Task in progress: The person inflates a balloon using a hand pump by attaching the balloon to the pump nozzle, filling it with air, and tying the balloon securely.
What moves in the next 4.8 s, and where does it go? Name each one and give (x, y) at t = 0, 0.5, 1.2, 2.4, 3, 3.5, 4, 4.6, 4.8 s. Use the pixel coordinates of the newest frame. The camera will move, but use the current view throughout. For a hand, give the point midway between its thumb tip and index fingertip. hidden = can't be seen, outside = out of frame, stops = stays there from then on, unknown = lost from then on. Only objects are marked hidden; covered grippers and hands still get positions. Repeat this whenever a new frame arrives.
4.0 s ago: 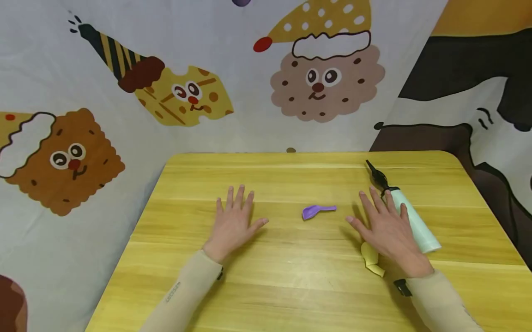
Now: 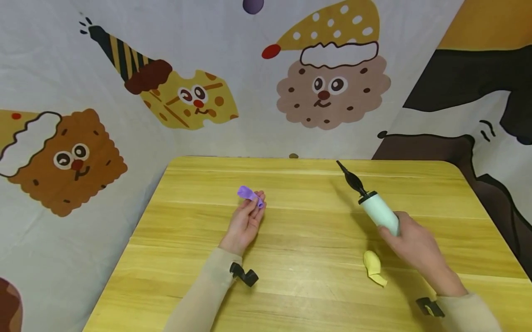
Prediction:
purple balloon: (249, 195) (255, 195) (256, 193) (262, 195) (264, 193) (262, 193) (261, 189) (248, 187) (247, 189)
mint green hand pump with black nozzle: (378, 210) (350, 219) (321, 234) (317, 233) (315, 232) (312, 232) (311, 229) (297, 228) (296, 228)
left hand: (258, 196) (258, 193) (259, 190) (268, 193) (274, 194) (276, 197) (274, 192) (264, 189) (263, 186)
right hand: (389, 222) (361, 228) (330, 243) (325, 241) (322, 240) (319, 242) (317, 238) (304, 237) (304, 238)

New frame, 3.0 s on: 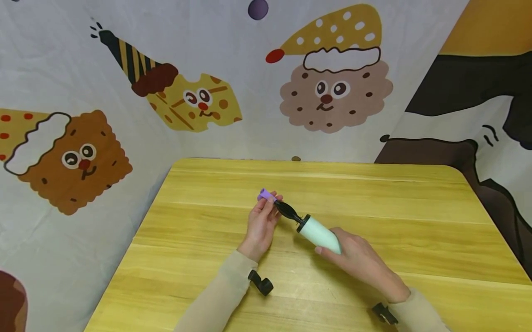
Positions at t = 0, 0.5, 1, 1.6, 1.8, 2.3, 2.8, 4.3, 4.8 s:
purple balloon: (266, 195) (264, 195) (264, 191) (250, 189) (249, 190) (243, 189) (241, 186) (222, 166) (224, 167)
mint green hand pump with black nozzle: (317, 233) (313, 233) (312, 230) (298, 229) (298, 229) (292, 229) (288, 228) (283, 232) (280, 228)
left hand: (276, 196) (278, 199) (276, 194) (267, 191) (266, 188) (260, 191) (260, 190) (241, 178) (242, 180)
right hand: (323, 242) (321, 244) (319, 240) (306, 239) (305, 240) (299, 240) (295, 239) (295, 246) (288, 241)

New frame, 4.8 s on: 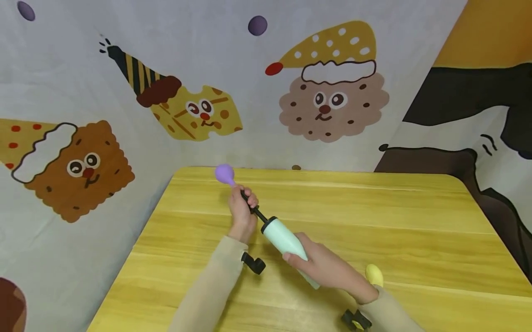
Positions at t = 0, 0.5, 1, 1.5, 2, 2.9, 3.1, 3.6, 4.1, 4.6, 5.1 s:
purple balloon: (224, 174) (232, 176) (219, 175) (235, 179) (216, 167) (239, 174) (235, 172) (215, 169) (230, 174) (211, 172) (222, 177)
mint green hand pump with black nozzle: (279, 236) (276, 229) (283, 245) (276, 231) (280, 242) (276, 232) (276, 233) (276, 245) (272, 232) (278, 248) (274, 241)
left hand: (242, 187) (248, 188) (238, 189) (252, 194) (235, 181) (256, 192) (251, 187) (232, 183) (248, 191) (228, 184) (240, 192)
right hand: (287, 249) (284, 242) (295, 258) (283, 242) (290, 258) (283, 248) (284, 251) (287, 263) (278, 247) (289, 267) (282, 258)

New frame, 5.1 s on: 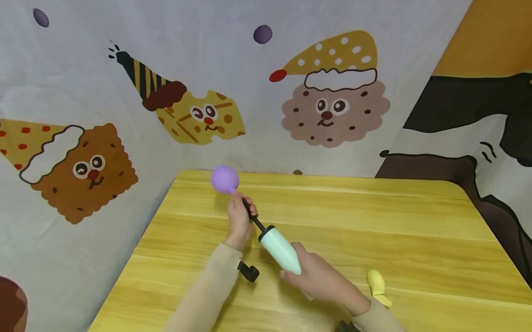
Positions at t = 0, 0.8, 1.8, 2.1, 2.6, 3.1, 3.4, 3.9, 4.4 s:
purple balloon: (225, 180) (215, 175) (233, 184) (210, 178) (219, 187) (235, 192) (224, 189) (222, 173) (235, 178)
mint green hand pump with black nozzle: (276, 244) (282, 246) (272, 239) (275, 249) (281, 256) (280, 247) (284, 252) (284, 255) (278, 240)
left hand: (242, 195) (234, 187) (248, 199) (229, 190) (238, 199) (253, 208) (244, 201) (243, 191) (254, 197)
right hand: (284, 261) (293, 263) (281, 254) (287, 266) (291, 272) (287, 261) (295, 268) (294, 276) (285, 257)

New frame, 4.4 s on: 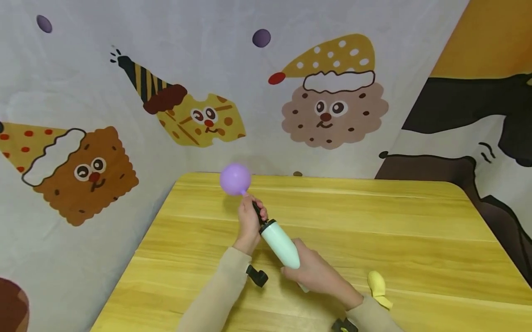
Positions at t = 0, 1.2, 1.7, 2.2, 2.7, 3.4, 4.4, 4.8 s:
purple balloon: (235, 180) (231, 179) (222, 180) (215, 182) (233, 185) (214, 178) (221, 180) (198, 178)
mint green hand pump with black nozzle: (278, 241) (273, 237) (273, 240) (278, 255) (274, 241) (281, 253) (275, 242) (277, 252)
left hand: (254, 198) (248, 199) (240, 195) (234, 196) (251, 202) (233, 194) (239, 196) (217, 191)
right hand: (285, 258) (280, 256) (283, 260) (288, 275) (282, 258) (290, 273) (285, 261) (289, 273)

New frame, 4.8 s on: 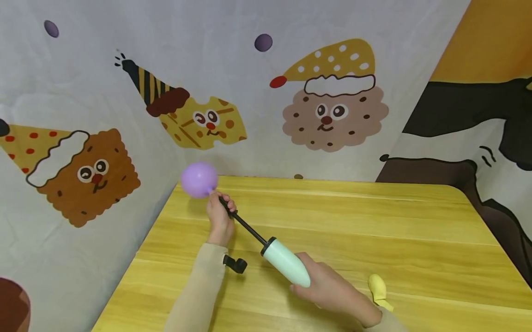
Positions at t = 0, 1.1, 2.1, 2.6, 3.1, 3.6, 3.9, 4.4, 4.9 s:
purple balloon: (199, 180) (226, 182) (212, 185) (227, 191) (211, 185) (212, 184) (225, 189) (228, 187) (199, 184)
mint green hand pump with black nozzle: (278, 255) (272, 238) (279, 255) (275, 244) (284, 252) (286, 257) (281, 247) (277, 244) (289, 261)
left hand: (219, 193) (242, 198) (231, 200) (248, 206) (231, 198) (231, 199) (248, 206) (247, 202) (219, 194)
right hand: (290, 275) (281, 257) (290, 273) (282, 258) (298, 271) (299, 276) (289, 264) (285, 261) (303, 280)

